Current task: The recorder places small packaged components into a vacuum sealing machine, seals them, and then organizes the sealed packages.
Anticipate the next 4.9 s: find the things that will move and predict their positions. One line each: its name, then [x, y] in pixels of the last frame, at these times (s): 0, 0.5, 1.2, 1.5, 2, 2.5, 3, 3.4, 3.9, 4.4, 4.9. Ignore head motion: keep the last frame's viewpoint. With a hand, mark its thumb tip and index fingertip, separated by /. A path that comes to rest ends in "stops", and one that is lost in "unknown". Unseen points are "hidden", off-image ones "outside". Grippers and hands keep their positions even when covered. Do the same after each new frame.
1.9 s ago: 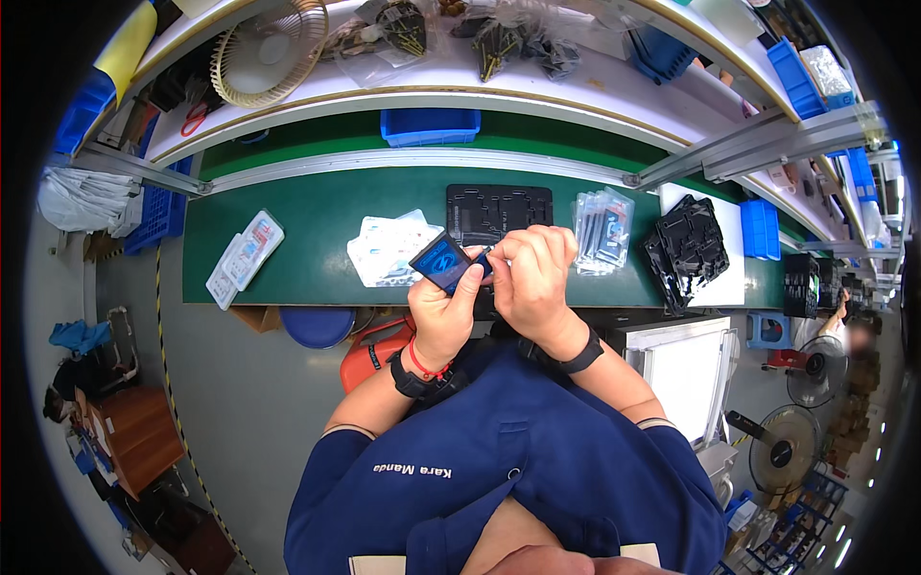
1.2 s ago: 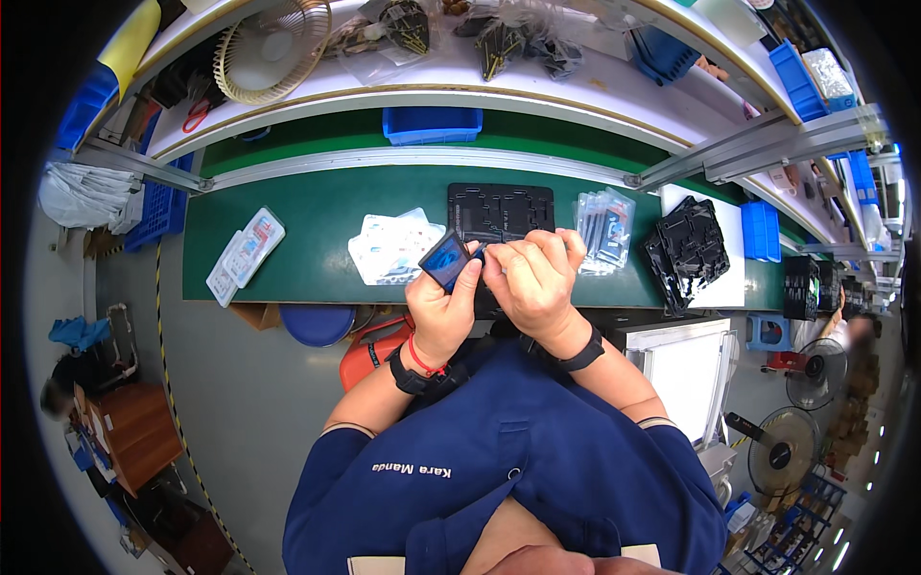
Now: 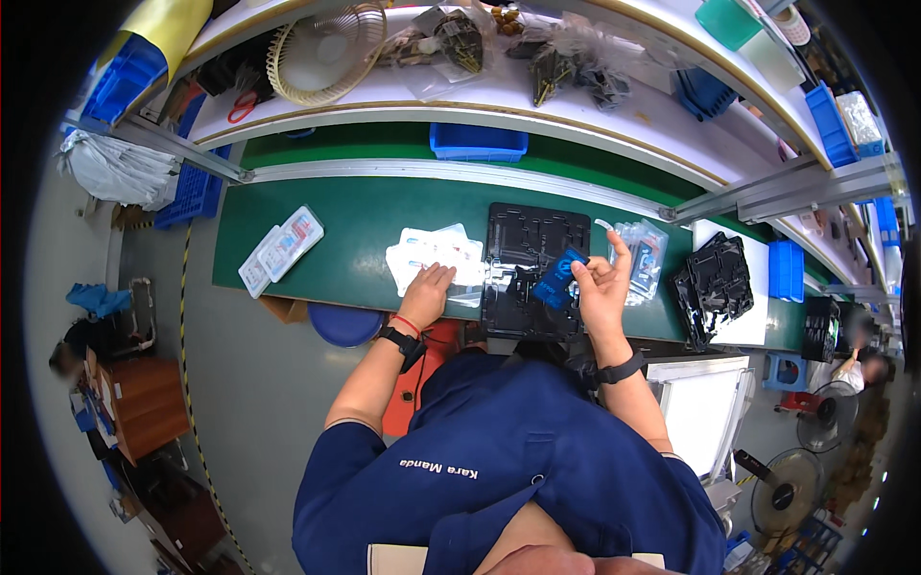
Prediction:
blue battery component, bagged: [558, 279] [561, 282] [551, 276] [538, 291] [507, 280] [517, 276] [535, 278] [611, 294] [634, 261] hidden hidden
clear printed plastic bag: [446, 282] [427, 305] [497, 297] [525, 316] [492, 253] [493, 249] [519, 251] [597, 275] hidden hidden hidden
stack of bagged blue components: [642, 259] [642, 259] [642, 259] [642, 259] [642, 259] [642, 259] [642, 259] [642, 259] [617, 261] [624, 271] [622, 271]
left hand: [447, 294]/[452, 272] [430, 318]/[433, 312] [501, 302]/[492, 298] [501, 291]/[521, 291] [433, 240]/[469, 210] [456, 240]/[477, 218] [494, 241]/[513, 225] [576, 264]/[596, 262] [612, 274]/[579, 255] [613, 291]/[611, 262] [606, 294]/[609, 272]
right hand: [575, 265]/[608, 233] [573, 269]/[605, 236] [558, 260]/[598, 220] [542, 280]/[585, 228] [541, 306]/[547, 300] [527, 299]/[538, 295] [579, 269]/[606, 255] [608, 307]/[609, 302] [621, 278]/[632, 272] [617, 290]/[629, 269] [623, 294]/[632, 278]

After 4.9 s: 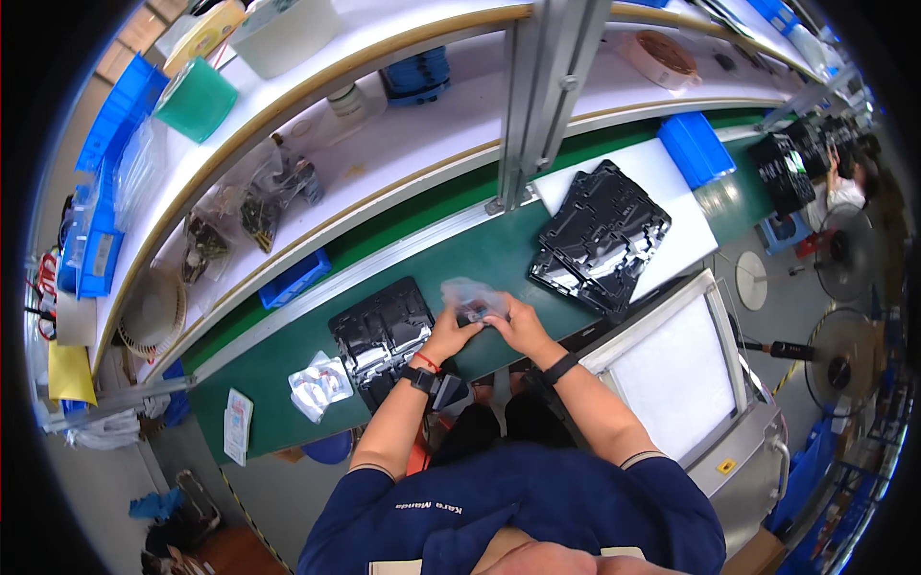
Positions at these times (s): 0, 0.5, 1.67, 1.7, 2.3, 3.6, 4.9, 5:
blue battery component, bagged: hidden hidden [696, 318] [691, 314] [714, 321] stops
stack of bagged blue components: [473, 302] [581, 329] [623, 326] [618, 325] [654, 328] [670, 337] [677, 347] [680, 351]
left hand: [481, 326]/[475, 303] [574, 368]/[595, 348] [616, 342]/[615, 332] [614, 342]/[613, 331] [647, 342]/[644, 333] [661, 350]/[656, 345] [673, 368]/[668, 356] [673, 368]/[668, 358]
right hand: [491, 321]/[490, 299] [601, 358]/[614, 348] [688, 314]/[682, 315] [686, 312]/[681, 315] [662, 342]/[666, 349] [678, 355]/[676, 357] [677, 361]/[679, 368] [686, 364]/[683, 368]

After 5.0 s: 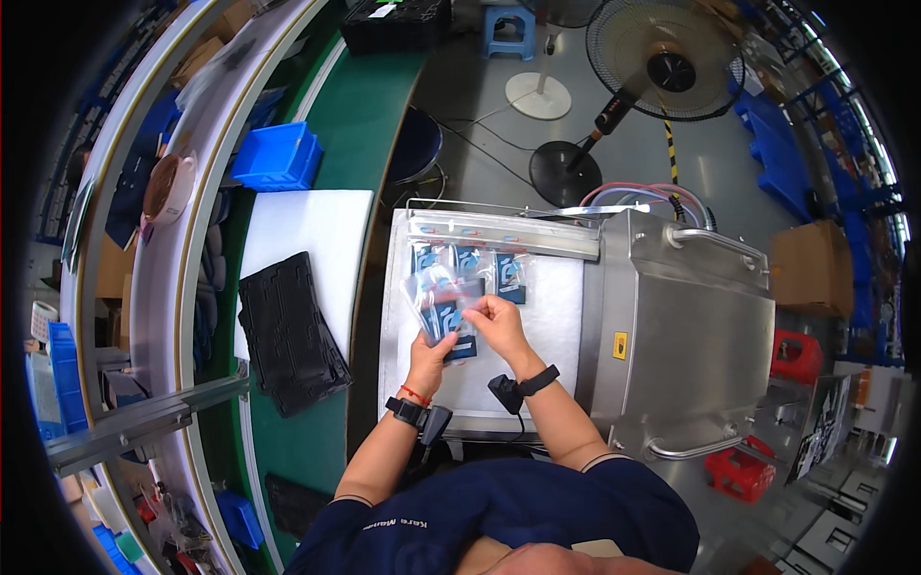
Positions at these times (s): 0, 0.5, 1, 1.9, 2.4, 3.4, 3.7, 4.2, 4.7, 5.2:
stack of bagged blue components: [443, 312] [425, 322] [396, 343] [391, 354] [400, 353] [393, 358] [392, 358] [396, 362] [549, 323] [565, 301]
thin metal wire clamp bar: [486, 206] [486, 206] [490, 205] [495, 228] [492, 236] stops
left hand: [453, 332]/[450, 322] [431, 337]/[432, 330] [405, 357]/[404, 348] [403, 366]/[399, 357] [411, 367]/[407, 357] [402, 370]/[401, 363] [400, 373]/[401, 365] [401, 376]/[400, 370] [525, 340]/[524, 322] [544, 310]/[547, 292]
right hand: [464, 312]/[470, 315] [555, 269]/[561, 270] [533, 207]/[541, 198] [535, 231]/[539, 224] [510, 240]/[511, 222] [558, 242]/[558, 239] [557, 251]/[560, 239] [585, 248]/[578, 240] stops

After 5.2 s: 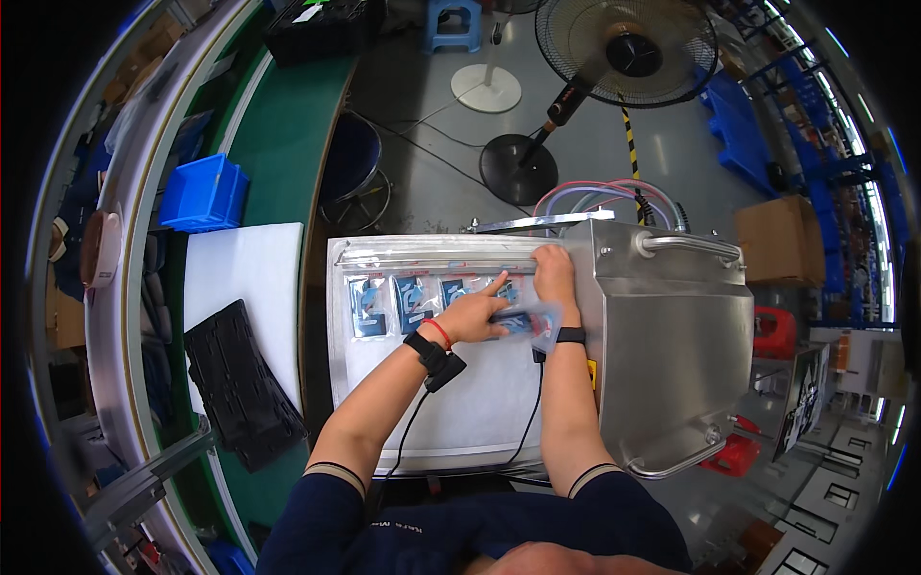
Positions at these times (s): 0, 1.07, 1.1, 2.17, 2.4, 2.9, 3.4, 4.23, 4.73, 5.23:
stack of bagged blue components: [524, 322] [519, 298] [518, 297] [516, 329] [517, 336] [501, 351] [409, 398] [345, 388] [380, 491] [382, 482]
left hand: [502, 335]/[503, 314] [503, 315]/[504, 294] [504, 314]/[504, 292] [502, 345]/[511, 327] [504, 354]/[512, 336] [489, 373]/[497, 355] [413, 417]/[417, 398] [366, 405]/[364, 386] [337, 470]/[396, 459] [377, 487]/[385, 471]
right hand: [542, 262]/[535, 258] [514, 258]/[525, 249] [510, 260]/[521, 248] [529, 255]/[525, 252] [533, 260]/[525, 257] [493, 255]/[492, 241] [471, 256]/[474, 251] [418, 347]/[415, 336] [390, 473]/[382, 456] [385, 467]/[397, 449]

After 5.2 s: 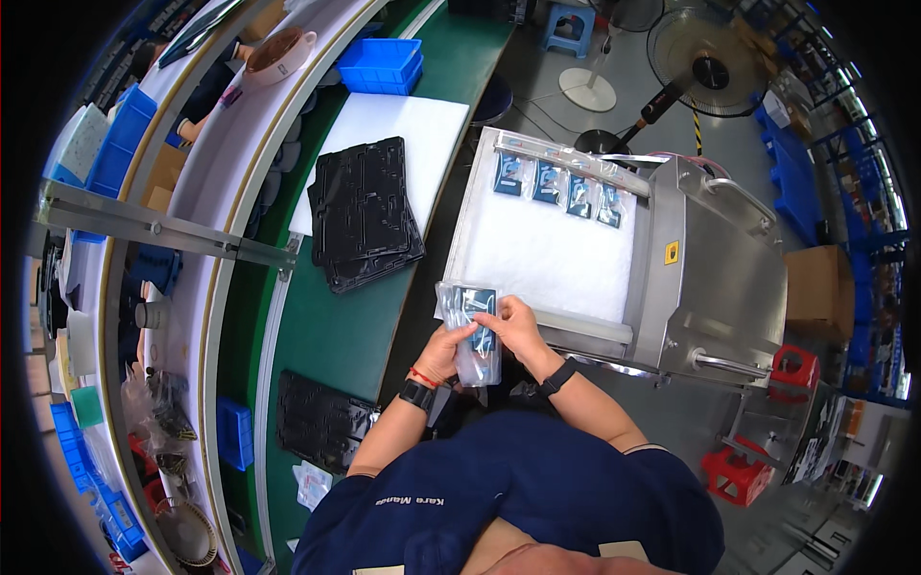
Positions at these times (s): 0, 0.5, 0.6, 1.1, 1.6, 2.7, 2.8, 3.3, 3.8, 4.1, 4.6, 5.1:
stack of bagged blue components: [471, 331] [414, 341] [414, 340] [460, 312] [480, 315] hidden hidden hidden hidden hidden hidden hidden
bagged blue component: [479, 323] [489, 275] [488, 276] [497, 269] stops
bagged blue component: hidden hidden hidden [490, 307] [527, 277] stops
thin metal wire clamp bar: hidden [532, 347] [532, 347] [532, 347] [532, 347] [532, 347] [532, 347] [532, 347] [530, 350] [534, 317] stops
left hand: [470, 326]/[480, 316] [420, 342]/[425, 325] [421, 340]/[425, 323] [474, 322]/[479, 306] [485, 319]/[490, 303] [518, 344]/[516, 310] [521, 349]/[517, 312] [521, 353]/[524, 323] [479, 338]/[487, 337] [491, 329]/[498, 329] [454, 315]/[469, 295] [465, 316]/[474, 310]
right hand: [479, 316]/[493, 305] [495, 269]/[497, 264] [493, 273]/[504, 268] [488, 300]/[490, 296] [506, 297]/[521, 287] [589, 298]/[607, 288] [582, 307]/[606, 290] [558, 351]/[563, 317] [562, 348]/[559, 319] [571, 331]/[560, 317] [578, 327]/[573, 310] [602, 340]/[600, 331]

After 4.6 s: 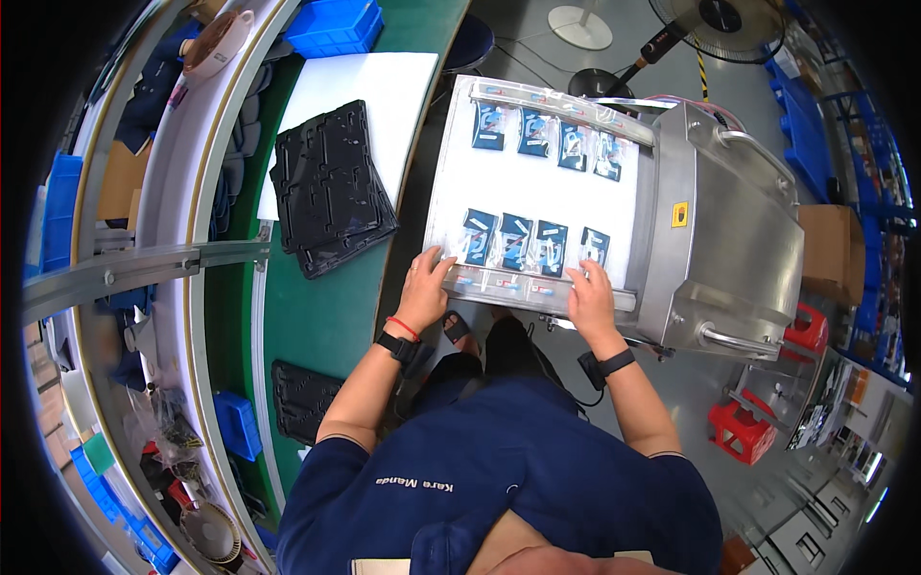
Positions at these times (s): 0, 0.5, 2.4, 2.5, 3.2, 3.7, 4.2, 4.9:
stainless steel vacuum sealer lid: [727, 237] [727, 237] [727, 237] [727, 237] [731, 221] [575, 181] [543, 171] [546, 164]
black molded plastic tray: [330, 181] [330, 181] [330, 181] [330, 181] [330, 181] [330, 181] [330, 181] [336, 162]
left hand: [438, 287]/[453, 264] [450, 287]/[459, 279] [461, 294]/[466, 285] [461, 294]/[465, 285] [398, 251]/[378, 222] [436, 277]/[422, 251] [518, 269]/[512, 232] [314, 213]/[303, 209]
right hand: [575, 292]/[568, 275] [603, 304]/[600, 295] [600, 307]/[599, 297] [600, 308]/[599, 297] [724, 314]/[728, 330] [516, 303]/[553, 294] [496, 289]/[507, 280] [371, 162]/[402, 148]

